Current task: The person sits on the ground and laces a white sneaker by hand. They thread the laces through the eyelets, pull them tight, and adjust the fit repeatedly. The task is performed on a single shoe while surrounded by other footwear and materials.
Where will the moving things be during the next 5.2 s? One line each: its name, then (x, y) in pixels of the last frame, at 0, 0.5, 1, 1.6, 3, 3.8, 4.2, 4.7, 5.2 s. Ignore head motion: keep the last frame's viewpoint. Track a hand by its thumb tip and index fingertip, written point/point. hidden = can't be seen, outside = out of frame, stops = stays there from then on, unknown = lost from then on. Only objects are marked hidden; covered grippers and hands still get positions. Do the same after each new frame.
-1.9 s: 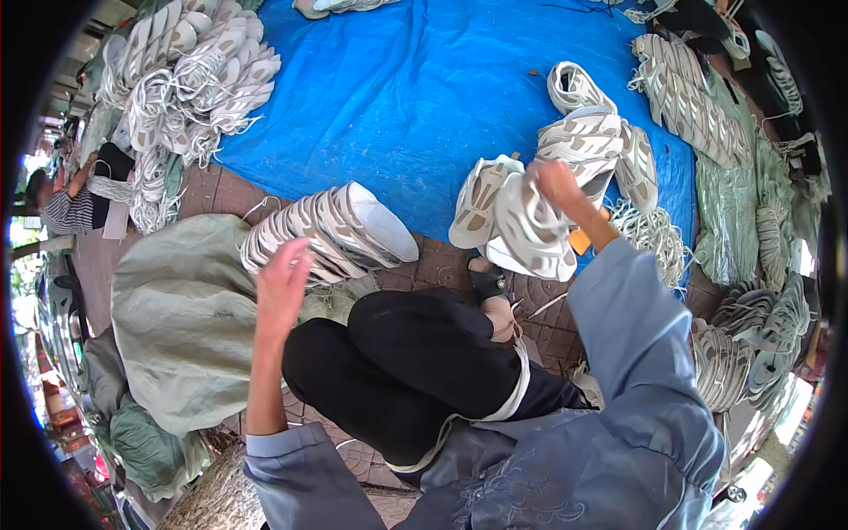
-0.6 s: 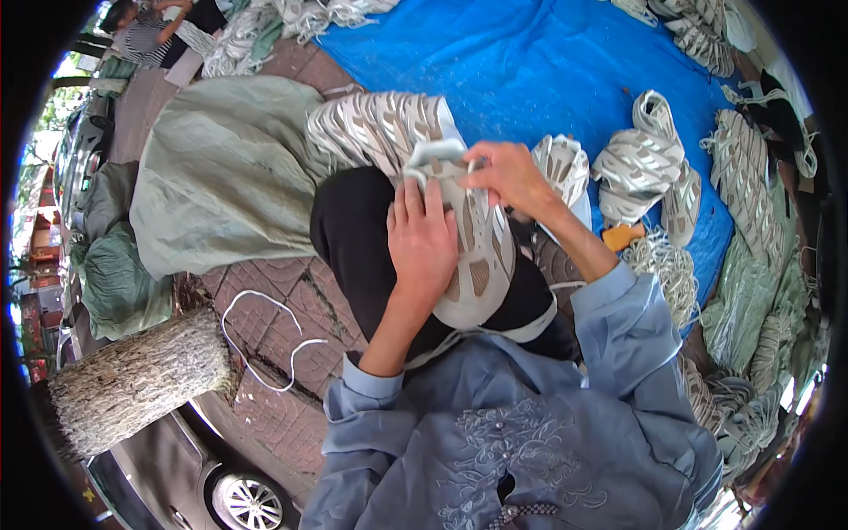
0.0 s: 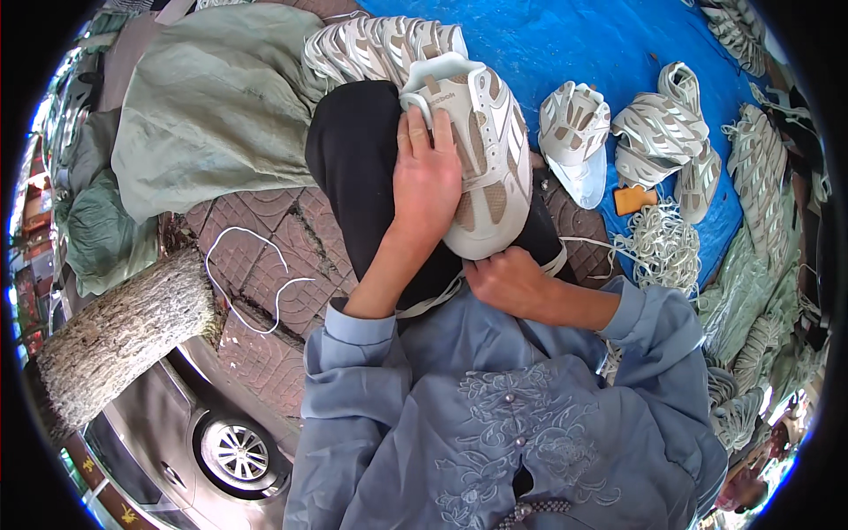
white and beige sneaker upper: (474, 159) (465, 149) (465, 149) (465, 149) (465, 149) (465, 149) (465, 149) (471, 157) (468, 177)
flat white shoelace: (450, 288) (507, 271) (498, 253) (477, 246) (511, 209) (537, 189) (473, 142) (539, 163) (545, 231)
left hand: (447, 151)/(435, 113) (514, 295)/(515, 263) (439, 281)/(444, 274) (448, 248)/(462, 253) (285, 291)/(295, 294) (468, 170)/(487, 126) (496, 220)/(516, 187) (409, 158)/(425, 118) (402, 117)/(422, 94)
right hand: (485, 279)/(485, 272) (533, 260)/(520, 249) (556, 256)/(542, 229) (500, 262)/(499, 252) (793, 169)/(792, 157) (571, 182)/(526, 126) (494, 176)/(454, 157) (522, 64)/(515, 60) (480, 78)/(475, 74)

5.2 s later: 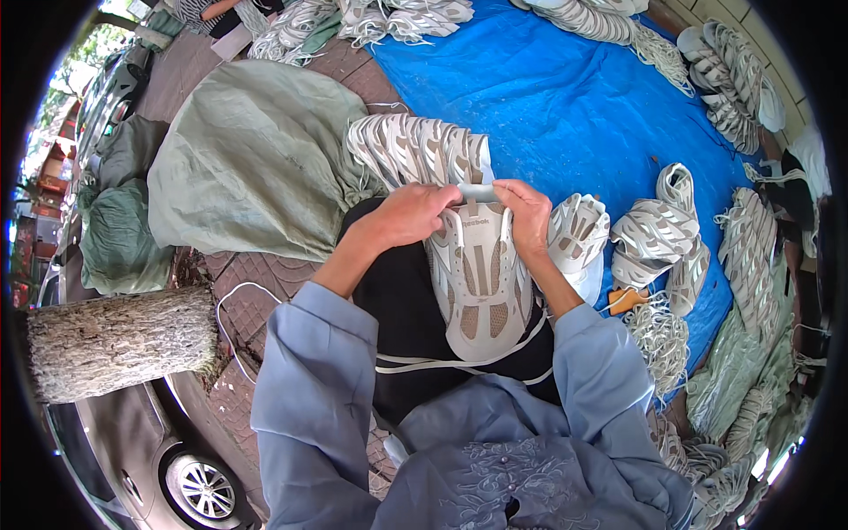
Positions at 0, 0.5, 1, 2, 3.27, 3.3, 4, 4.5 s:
white and beige sneaker upper: (481, 274) (483, 269) (484, 263) (482, 263) (482, 262) (482, 262) (481, 259) (483, 252)
flat white shoelace: (541, 322) (535, 324) (513, 344) (523, 334) (523, 328) (523, 329) (480, 301) (460, 283)
left hand: (434, 217)/(452, 200) (494, 321)/(498, 289) (490, 314)/(490, 300) (481, 311)/(482, 297) (495, 337)/(498, 323) stops
right hand: (500, 191)/(496, 187) (501, 194)/(499, 189) (499, 311)/(499, 308) (508, 300)/(505, 295) (502, 285)/(506, 282) (503, 283)/(507, 281) (488, 297)/(484, 291) (472, 295)/(473, 288)

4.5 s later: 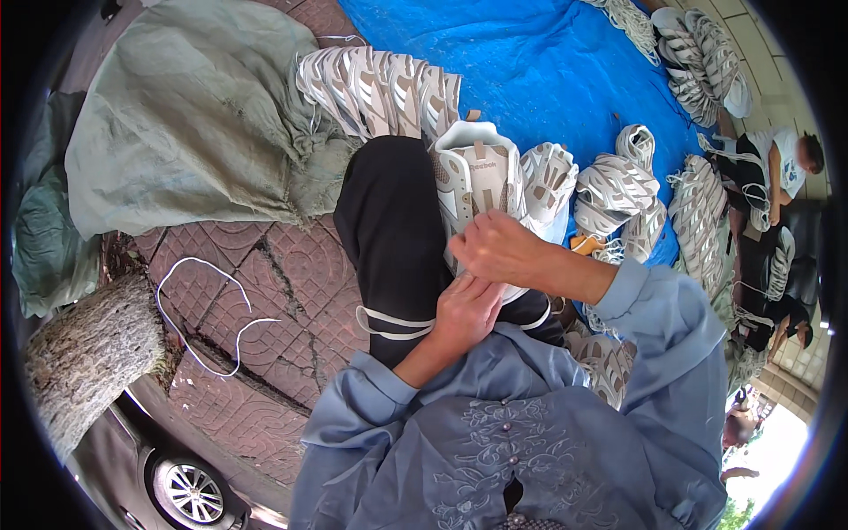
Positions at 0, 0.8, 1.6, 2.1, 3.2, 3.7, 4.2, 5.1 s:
white and beige sneaker upper: (478, 205) (483, 201) (480, 198) (489, 213) (487, 213) (485, 212) (488, 213) (495, 217)
flat white shoelace: (458, 240) (551, 282) (526, 287) (525, 292) (499, 235) (525, 281) (477, 248) (434, 235)
left hand: (496, 295)/(504, 280) (499, 291)/(508, 277) (497, 289)/(510, 274) (471, 260)/(466, 241) (471, 242)/(478, 238) (473, 237)/(473, 236) (467, 265)/(467, 252) (31, 291)/(32, 278)
right hand: (472, 253)/(474, 246) (490, 240)/(487, 230) (464, 248)/(465, 235) (478, 217)/(477, 209) (505, 241)/(502, 224) (479, 241)/(482, 234) (487, 249)/(490, 244) (536, 259)/(531, 238)

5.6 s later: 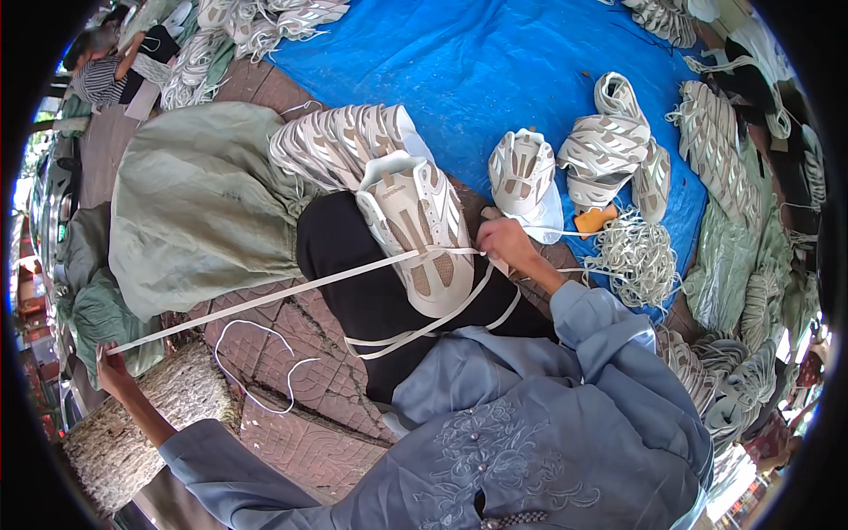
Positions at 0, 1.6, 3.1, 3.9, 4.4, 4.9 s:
flat white shoelace: (411, 254) (495, 368) outside (445, 212) (427, 254) (429, 258)

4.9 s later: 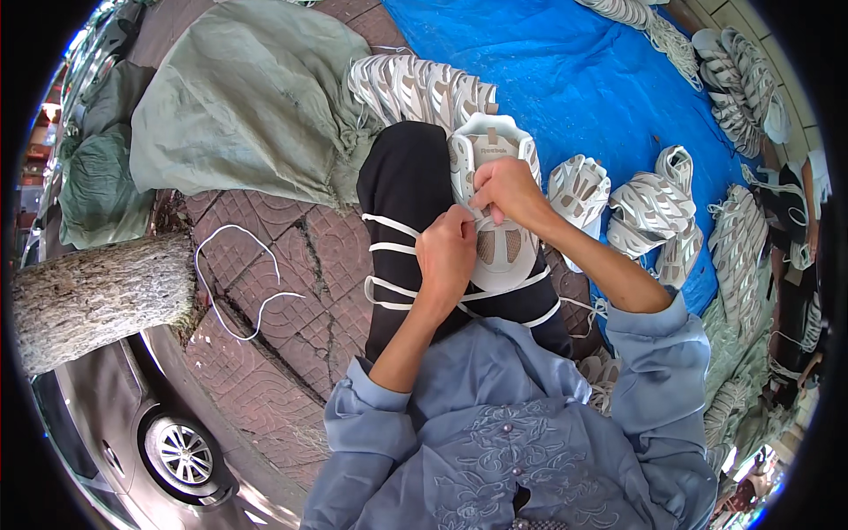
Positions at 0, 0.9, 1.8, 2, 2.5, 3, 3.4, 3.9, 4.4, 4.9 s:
flat white shoelace: (493, 225) (499, 227) (489, 227) (485, 227) (488, 231) (495, 227) (505, 218) (501, 236) (508, 233) (514, 228)
left hand: (464, 222)/(463, 221) (472, 229)/(471, 228) (465, 243)/(458, 223) (462, 239)/(452, 231) (465, 235)/(454, 233) (472, 234)/(460, 229) (476, 206)/(473, 211) (492, 188)/(491, 196) (520, 194)/(516, 196) (522, 203)/(524, 197)
right hand: (478, 204)/(479, 198) (473, 209)/(468, 198) (475, 192)/(468, 190) (469, 197)/(461, 193) (480, 210)/(464, 213) (487, 207)/(471, 209) (505, 185)/(496, 185) (517, 254)/(514, 248) (520, 248)/(519, 247) (523, 236)/(526, 231)

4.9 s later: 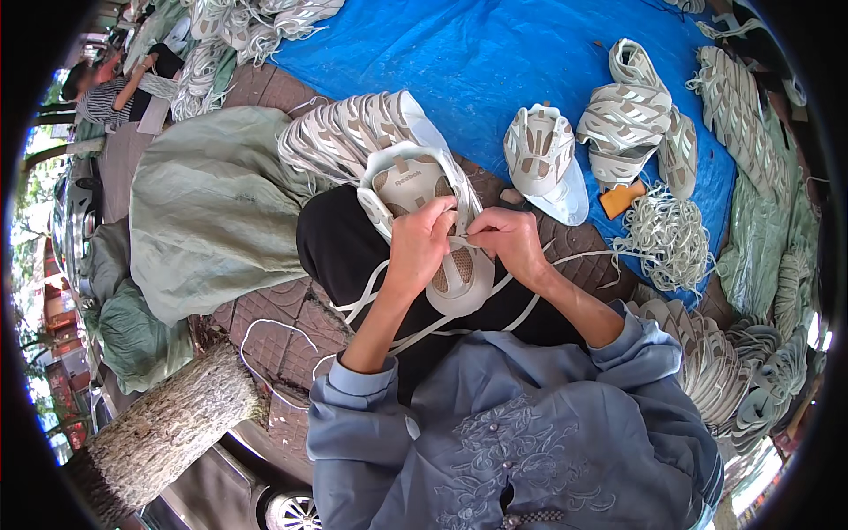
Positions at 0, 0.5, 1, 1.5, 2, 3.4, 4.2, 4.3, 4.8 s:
flat white shoelace: (458, 240) (455, 243) (456, 248) (454, 243) (444, 250) (440, 237) (433, 249) stops
left hand: (451, 215)/(455, 205) (451, 218)/(456, 210) (449, 221)/(454, 210) (451, 209)/(460, 207) (449, 208)/(453, 209) (402, 202)/(418, 189) (370, 221)/(393, 208) (374, 219)/(393, 205) (385, 223)/(403, 209)
right hand: (474, 241)/(474, 235) (469, 241)/(470, 239) (462, 234)/(466, 233) (466, 241)/(471, 223) (472, 240)/(473, 235) (435, 202)/(440, 205) (450, 234)/(445, 226) (445, 215)/(444, 214) (450, 214)/(437, 200)

